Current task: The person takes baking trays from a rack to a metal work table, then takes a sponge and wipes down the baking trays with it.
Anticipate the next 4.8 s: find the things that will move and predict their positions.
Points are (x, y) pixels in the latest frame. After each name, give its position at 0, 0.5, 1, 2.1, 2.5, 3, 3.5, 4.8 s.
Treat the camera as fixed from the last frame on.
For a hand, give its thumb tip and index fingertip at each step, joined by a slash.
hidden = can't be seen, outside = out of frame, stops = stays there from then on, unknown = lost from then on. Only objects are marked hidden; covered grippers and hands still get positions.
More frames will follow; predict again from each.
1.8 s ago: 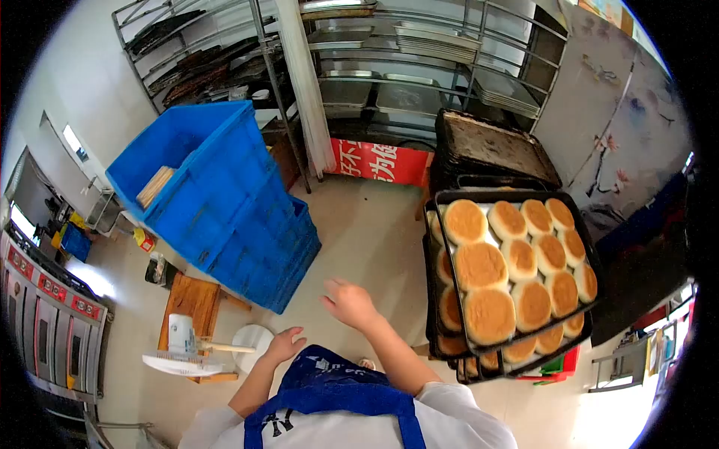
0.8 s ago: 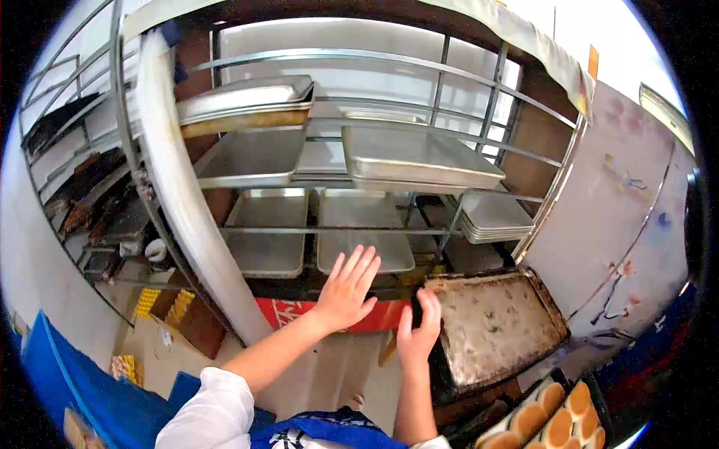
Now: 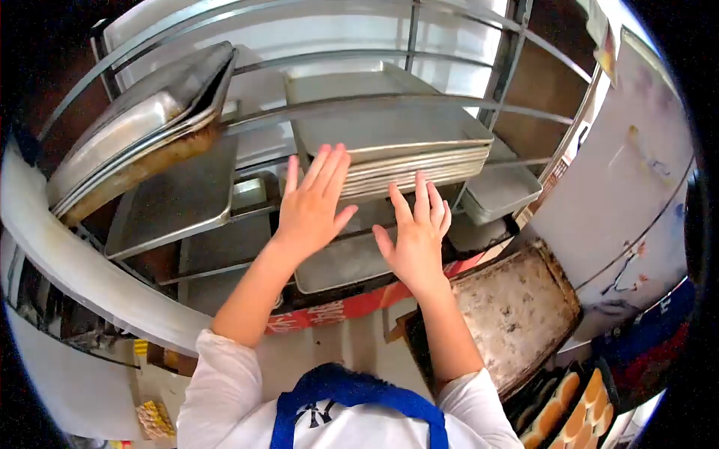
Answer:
tall stack of silver baking trays: (388, 140) (388, 140) (384, 150) (388, 153) (389, 150) (384, 145) (383, 145) (423, 242)
left hand: (353, 212)/(341, 154) (332, 178)/(336, 163) (333, 180)/(335, 164) (336, 194)/(336, 162) (339, 201)/(335, 161) (345, 200)/(329, 168) (338, 188)/(324, 168) (371, 424)/(393, 400)
right hand: (384, 229)/(394, 186) (395, 334)/(401, 313) (399, 348)/(408, 326) (398, 354)/(406, 336) (387, 348)/(396, 328) (399, 142)/(412, 166) (397, 148)/(417, 172) (514, 354)/(501, 336)

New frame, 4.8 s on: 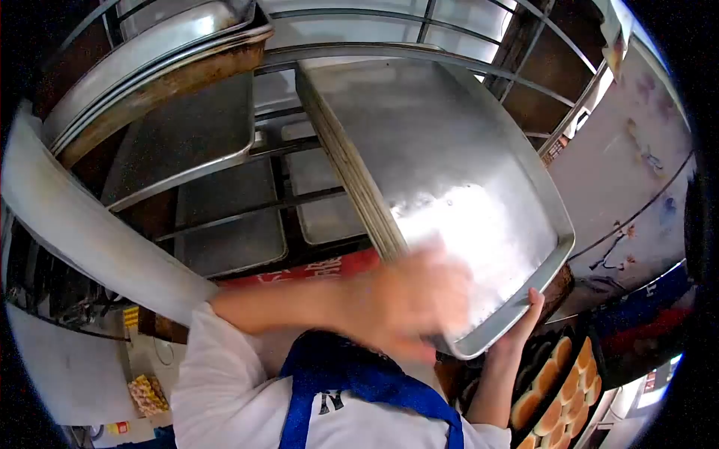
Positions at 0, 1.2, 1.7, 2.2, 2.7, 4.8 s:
tall stack of silver baking trays: (438, 191) (519, 275) outside hidden hidden hidden
left hand: (434, 346)/(460, 312) (418, 82)/(426, 103) (592, 280)/(579, 297) unknown
right hand: (535, 290)/(517, 277) (593, 340)/(578, 320) unknown

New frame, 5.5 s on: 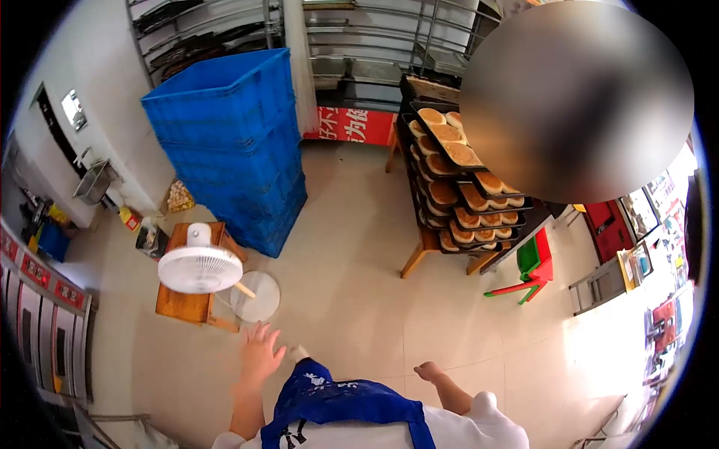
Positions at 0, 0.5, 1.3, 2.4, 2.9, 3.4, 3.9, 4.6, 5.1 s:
short stack of silver baking trays: (440, 58) (440, 58) (440, 58) (437, 50) (432, 49) (440, 48) (449, 59) (446, 67) (443, 95)
left hand: (282, 349)/(275, 332) (326, 188)/(332, 176) (371, 87)/(375, 84) (371, 79)/(373, 78) (366, 80)/(366, 79) (376, 76)/(379, 77) (423, 58)/(429, 62) unknown
right hand: (411, 370)/(417, 371) (359, 202)/(367, 200) (395, 57)/(397, 62) (439, 62)/(441, 66) (441, 63)/(441, 64) (452, 57)/(452, 61) (452, 58)/(454, 63) (416, 41)/(421, 48) (345, 57)/(349, 67)

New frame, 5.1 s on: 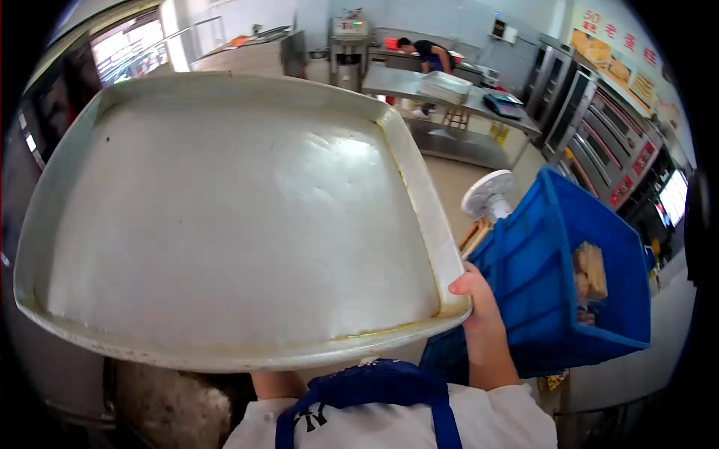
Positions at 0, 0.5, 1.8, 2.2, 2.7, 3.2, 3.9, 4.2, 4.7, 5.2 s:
short stack of silver baking trays: (242, 219) (399, 114) (449, 99) (441, 87) (439, 82) (458, 81) stops
right hand: (451, 285)/(432, 263) (483, 193)/(480, 184) (455, 88)/(457, 93) (434, 73)/(433, 78) (432, 74)/(437, 72) (442, 79)/(449, 75) (489, 141)/(493, 148) (505, 147)/(506, 155) (512, 165)/(509, 170) (547, 198)/(545, 200)

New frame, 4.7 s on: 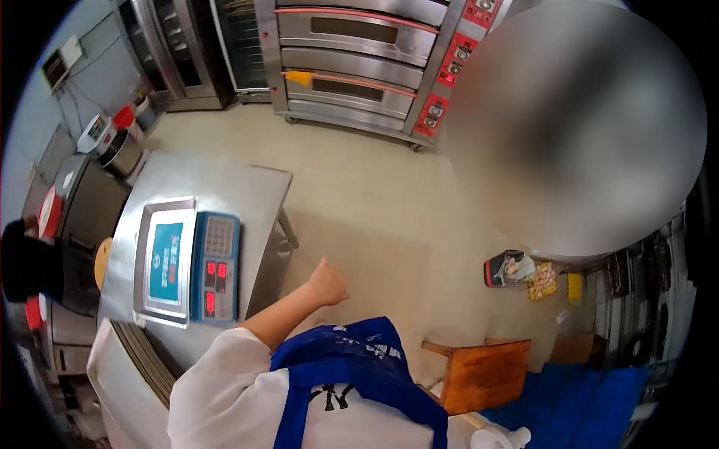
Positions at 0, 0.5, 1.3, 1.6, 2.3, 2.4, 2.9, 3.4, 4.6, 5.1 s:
orange sponge cloth: (298, 77) (298, 77) (298, 77) (298, 77) (297, 76) (298, 70) (310, 82) (357, 143) (272, 342) (162, 365)
left hand: (341, 301)/(334, 288) (349, 194)/(345, 181) (330, 104)/(322, 102) (317, 113)/(307, 116) (329, 95)/(321, 102) (331, 95)/(323, 103) (329, 88)/(318, 95) (369, 148)/(360, 156) (303, 375)/(300, 374) (191, 438)/(186, 438)
right hand: (420, 383)/(421, 384) (455, 286)/(455, 291) (389, 114)/(390, 113) (324, 85)/(322, 84) (296, 70)/(298, 70) (299, 66)/(301, 68) (302, 66)/(294, 73) (327, 133)/(337, 148) (249, 340)/(260, 347) (150, 356)/(154, 362)

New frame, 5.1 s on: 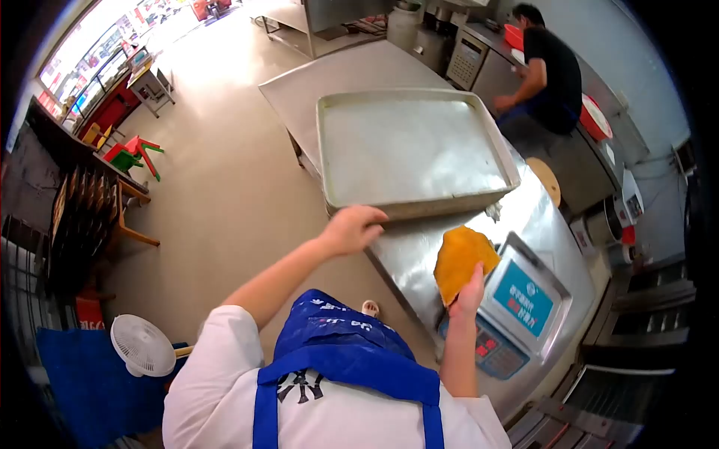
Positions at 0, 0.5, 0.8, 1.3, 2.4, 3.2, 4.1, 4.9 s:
tall stack of silver baking trays: (421, 210) (328, 172) (331, 173) hidden hidden hidden hidden hidden
short stack of silver baking trays: (413, 148) (407, 151) (408, 157) (417, 170) (410, 169) (414, 162) (411, 168) (412, 174)
orange sponge cloth: (463, 260) (440, 197) (452, 214) (492, 195) (440, 106) (363, 183) (455, 156) (458, 105)
left hand: (380, 230)/(382, 219) (327, 88)/(325, 92) (337, 95)/(345, 103) (329, 132)/(333, 134) (333, 129)/(333, 130) (328, 118)/(336, 124) stops
right hand: (481, 263)/(470, 250) (435, 183)/(431, 184) (436, 202)/(440, 211) (503, 191)/(507, 197) (418, 101)/(432, 101) (354, 201)/(347, 190) (441, 154)/(454, 150) (443, 104)/(456, 101)

